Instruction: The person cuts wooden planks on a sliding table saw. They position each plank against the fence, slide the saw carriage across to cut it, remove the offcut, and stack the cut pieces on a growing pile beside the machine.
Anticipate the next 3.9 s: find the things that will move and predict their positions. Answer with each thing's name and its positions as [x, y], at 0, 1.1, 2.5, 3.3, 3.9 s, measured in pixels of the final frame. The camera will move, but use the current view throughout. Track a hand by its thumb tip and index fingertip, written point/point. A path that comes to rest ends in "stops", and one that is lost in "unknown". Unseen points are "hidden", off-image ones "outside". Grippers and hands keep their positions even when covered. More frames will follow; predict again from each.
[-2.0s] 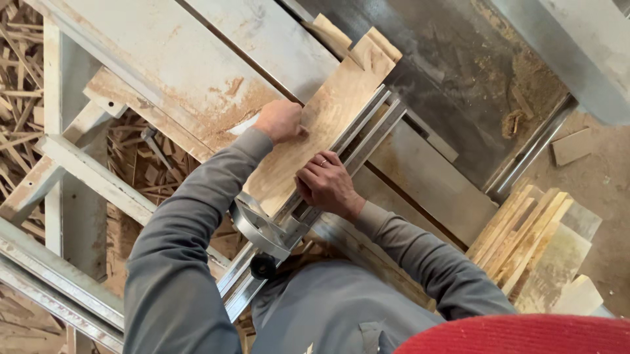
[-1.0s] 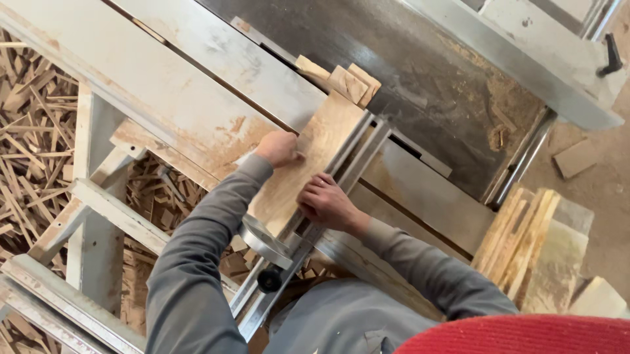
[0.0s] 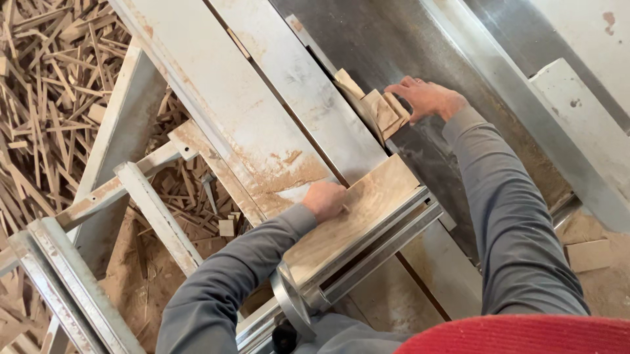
pale wooden plank stack: [352, 218] [340, 201] [351, 196] [351, 196] [358, 186]
bunch of small wooden offcuts: [384, 113] [422, 237] [226, 221] hidden hidden
sliding saw carriage with aluminium fence: [379, 251] [357, 234] [387, 223] stops
left hand: [341, 207]/[335, 202] [336, 199]/[323, 187] [245, 215]/[244, 206] [241, 207]/[241, 205] [354, 191]/[356, 163]
right hand: [409, 128]/[378, 88] [446, 264]/[440, 218] [390, 222]/[405, 196] [451, 182]/[459, 173] [410, 150]/[415, 138]

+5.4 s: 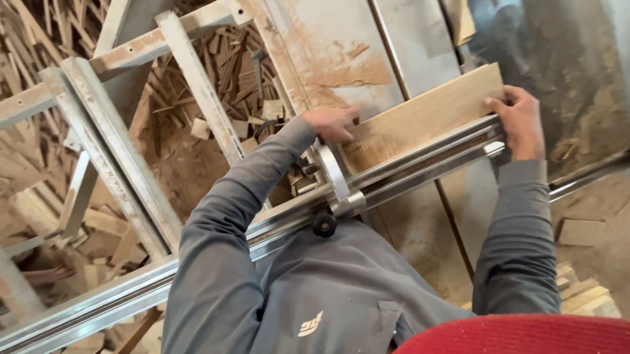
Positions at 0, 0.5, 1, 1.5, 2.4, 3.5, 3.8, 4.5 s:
pale wooden plank stack: [421, 120] [414, 126] [413, 127] [414, 126] [416, 124] [419, 131] stops
sliding saw carriage with aluminium fence: [428, 162] [428, 162] [428, 162] [428, 162] [422, 166] [418, 164] [417, 163] [414, 156]
left hand: [349, 140]/[356, 119] [334, 147]/[326, 139] [360, 139]/[357, 128] [377, 132]/[375, 119] [373, 127]/[371, 112] [379, 127]/[375, 106] [382, 128]/[377, 108] [377, 131]/[381, 96]
right hand: [484, 97]/[490, 85] [476, 106]/[479, 100] [484, 108]/[485, 102] [476, 107]/[488, 100] [378, 159]/[382, 161] [380, 158]/[385, 162] [381, 157]/[386, 160] [376, 156]/[380, 157]

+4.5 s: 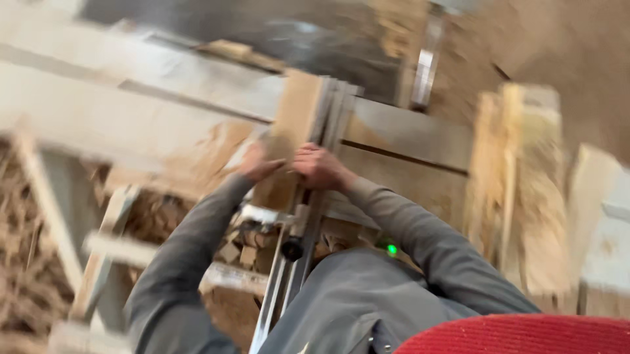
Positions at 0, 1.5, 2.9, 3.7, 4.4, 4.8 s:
pale wooden plank stack: [290, 138] [607, 219] [610, 168] [610, 168] hidden hidden
dark-grained wooden plank stack: [539, 192] [539, 192] [558, 136] [327, 106] [137, 75] [282, 67]
left hand: [287, 159]/[267, 138] [273, 186]/[273, 157] [326, 198]/[316, 172] [254, 176]/[238, 155] [202, 123]/[198, 110] [264, 73]/[254, 59]
right hand: [295, 175]/[298, 173] [592, 217]/[613, 218] [532, 188]/[578, 147] [344, 108]/[323, 115] [220, 123]/[202, 84] [329, 70]/[350, 25]

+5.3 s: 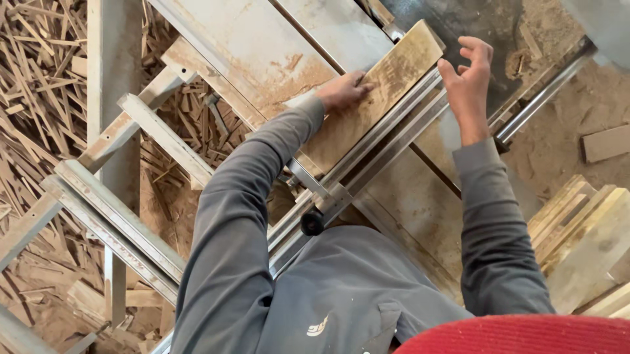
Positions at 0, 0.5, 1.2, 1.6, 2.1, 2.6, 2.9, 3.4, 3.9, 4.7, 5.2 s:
dark-grained wooden plank stack: [372, 98] [376, 102] [382, 121] [388, 116] [377, 112] [375, 101] [375, 102] [386, 96] [382, 100] stops
left hand: [386, 83]/[378, 77] [334, 131]/[334, 116] [314, 163]/[318, 143] [324, 165]/[320, 147] [312, 152]/[321, 139] [307, 170]/[314, 152] [315, 154]/[318, 140] [312, 161]/[325, 129] [309, 161]/[327, 130] [322, 170]/[320, 143] [321, 171]/[319, 148]
right hand: [439, 59]/[459, 34] [421, 61]/[432, 45] [436, 68]/[438, 63] [445, 66]/[446, 61] [381, 99]/[380, 78] [356, 128]/[349, 111] [390, 96]/[387, 71] [444, 41]/[441, 25] [445, 45]/[443, 29] [440, 47]/[440, 35] [438, 50]/[439, 44]

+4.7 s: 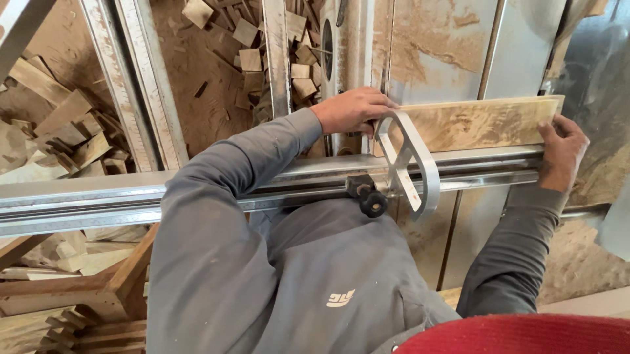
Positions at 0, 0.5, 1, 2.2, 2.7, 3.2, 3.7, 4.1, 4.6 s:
dark-grained wooden plank stack: [468, 125] [466, 126] [459, 123] [455, 122] [452, 123] [458, 129] [442, 187] [440, 222] [489, 264]
sliding saw carriage with aluminium fence: [468, 169] [468, 169] [468, 169] [467, 167] [467, 167] [460, 173] [445, 224] [450, 252] [443, 256]
left hand: [370, 137]/[396, 115] [370, 138]/[390, 118] [392, 93]/[421, 89] [420, 111]/[447, 97] [425, 108]/[450, 93] [435, 115]/[462, 100] [427, 180]/[441, 156] [456, 221]/[450, 210] [515, 274]/[539, 252]
right hand: [541, 123]/[549, 113] [539, 124]/[542, 120] [529, 137]/[551, 131] [408, 156]/[412, 155] [411, 157]/[414, 156] [408, 163]/[414, 162] [401, 223]/[405, 224] [405, 247]/[416, 247] [498, 269]/[530, 271]

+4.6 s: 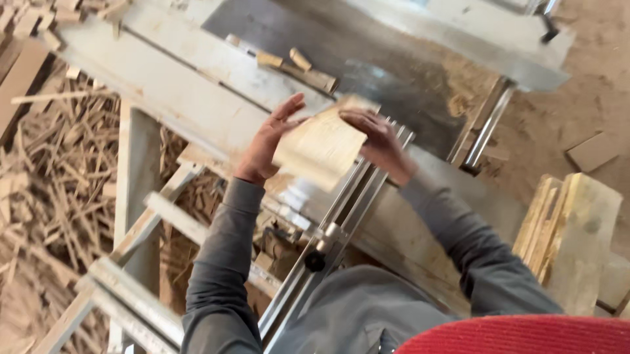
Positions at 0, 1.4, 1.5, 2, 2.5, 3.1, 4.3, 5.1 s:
dark-grained wooden plank stack: [323, 143] [347, 166] [347, 166] [353, 169] [346, 164] [314, 156] [287, 138] [264, 127]
sliding saw carriage with aluminium fence: [366, 182] [366, 182] [366, 182] [366, 182] [372, 171] [340, 162] [311, 138] [290, 130]
left hand: [302, 128]/[309, 108] [325, 193]/[317, 181] [325, 193]/[316, 183] [336, 186]/[320, 172] [335, 189]/[321, 172] [306, 178]/[293, 163] [282, 152]/[268, 142] [263, 136]/[268, 131]
right hand: [344, 138]/[343, 117] [380, 117]/[382, 117] [382, 119]/[383, 116] [388, 122]/[389, 120] [334, 197]/[335, 191] [297, 186]/[300, 185] [274, 164]/[277, 163] [251, 160]/[253, 157]

